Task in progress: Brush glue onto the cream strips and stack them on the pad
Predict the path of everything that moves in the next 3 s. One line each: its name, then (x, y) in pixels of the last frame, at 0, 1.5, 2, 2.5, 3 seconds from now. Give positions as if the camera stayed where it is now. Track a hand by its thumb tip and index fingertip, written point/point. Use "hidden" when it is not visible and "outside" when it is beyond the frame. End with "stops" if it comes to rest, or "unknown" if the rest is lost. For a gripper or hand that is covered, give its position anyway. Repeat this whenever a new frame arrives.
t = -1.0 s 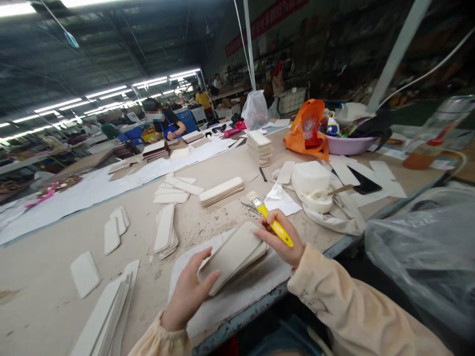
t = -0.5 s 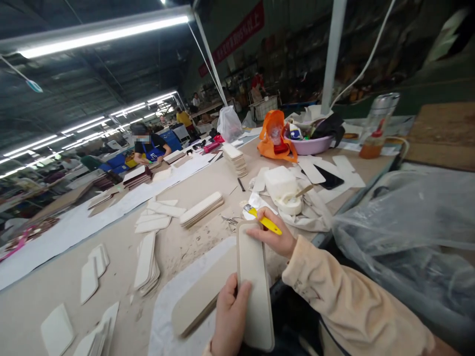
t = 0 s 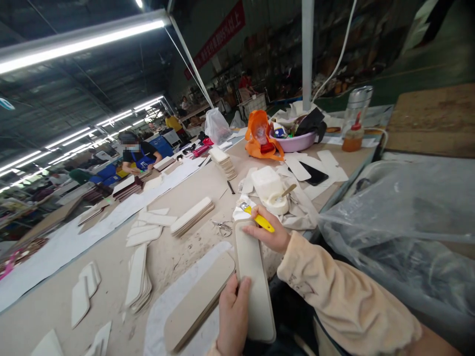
layered cream strip: (255, 280) (254, 269) (253, 271) (254, 274) (249, 269)
left hand: (251, 278)/(251, 280) (260, 319)/(259, 290) (258, 321)/(260, 298) (257, 318)/(260, 308) (249, 316)/(252, 304)

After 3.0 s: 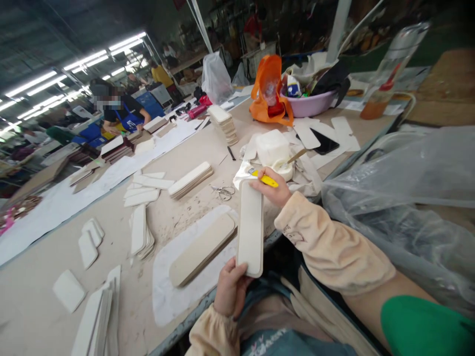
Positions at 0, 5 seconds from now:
yellow-handled glue brush: (265, 178) (266, 198)
left hand: (248, 264)/(250, 256) (184, 285)/(163, 262)
right hand: (252, 185)/(262, 181) (261, 195)/(262, 198)

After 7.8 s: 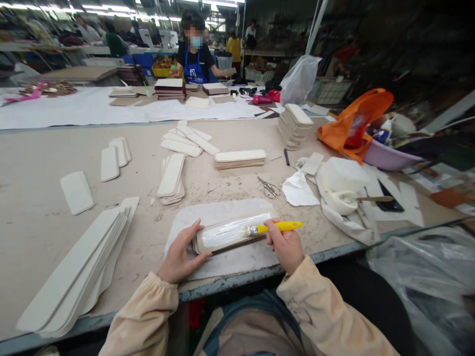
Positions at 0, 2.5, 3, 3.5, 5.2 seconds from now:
yellow-handled glue brush: (273, 227) (389, 246) (384, 248) (353, 245) (298, 250)
right hand: (268, 222)/(267, 236) (404, 245)/(374, 242) (388, 245)/(366, 241) (342, 245)/(331, 242) (264, 268)/(294, 250)

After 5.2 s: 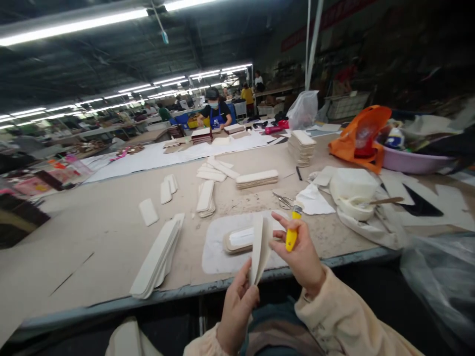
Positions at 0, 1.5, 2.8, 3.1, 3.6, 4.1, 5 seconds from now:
yellow-handled glue brush: (292, 229) (316, 225) (299, 222) (280, 228) (305, 223) (314, 221) (353, 221)
long cream strip: (259, 249) (266, 237) (259, 233) (254, 235) (258, 231) (267, 227) (329, 252)
left hand: (255, 285)/(252, 259) (238, 244)/(230, 241) (236, 234)/(231, 232) (236, 233)/(231, 232) (236, 230)/(229, 230) (251, 225)/(243, 224) (304, 265)/(319, 275)
right hand: (270, 241)/(291, 231) (297, 224)/(311, 225) (289, 224)/(290, 220) (269, 238)/(272, 235) (293, 225)/(298, 223) (298, 222)/(308, 220) (336, 215)/(346, 219)

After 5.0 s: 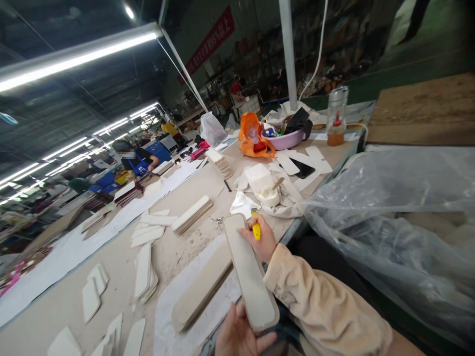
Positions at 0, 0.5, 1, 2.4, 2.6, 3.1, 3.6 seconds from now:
yellow-handled glue brush: (255, 226) (252, 232) (252, 231) (252, 233) (252, 233) (250, 234) (247, 241)
long cream strip: (249, 272) (247, 273) (244, 269) (249, 278) (249, 278) (248, 280) (246, 284)
left hand: (236, 304)/(255, 299) (254, 302)/(262, 299) (254, 310)/(262, 301) (267, 326)/(266, 313) (267, 326)/(266, 314) (221, 292)/(249, 296) (247, 292)/(250, 285)
right hand: (241, 230)/(252, 226) (238, 234)/(249, 230) (238, 236)/(249, 230) (238, 236)/(249, 231) (237, 236)/(249, 231) (235, 240)/(248, 234) (234, 244)/(245, 238)

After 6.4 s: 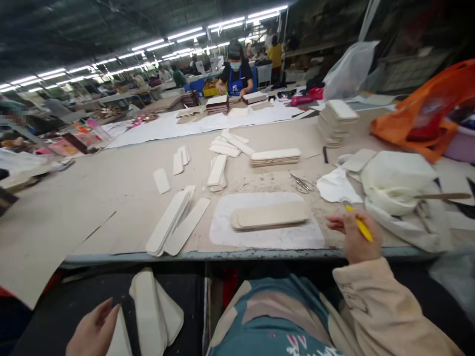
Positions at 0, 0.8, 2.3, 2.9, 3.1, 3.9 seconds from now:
yellow-handled glue brush: (359, 223) (340, 218) (301, 210) (262, 208) (281, 206) (270, 208)
left hand: (124, 301)/(120, 297) (244, 227)/(246, 212) (244, 226)/(238, 202) stops
right hand: (346, 215)/(344, 217) (331, 217)/(328, 211) (295, 208)/(293, 205) (259, 202)/(259, 210) (277, 200)/(276, 207) (268, 200)/(266, 208)

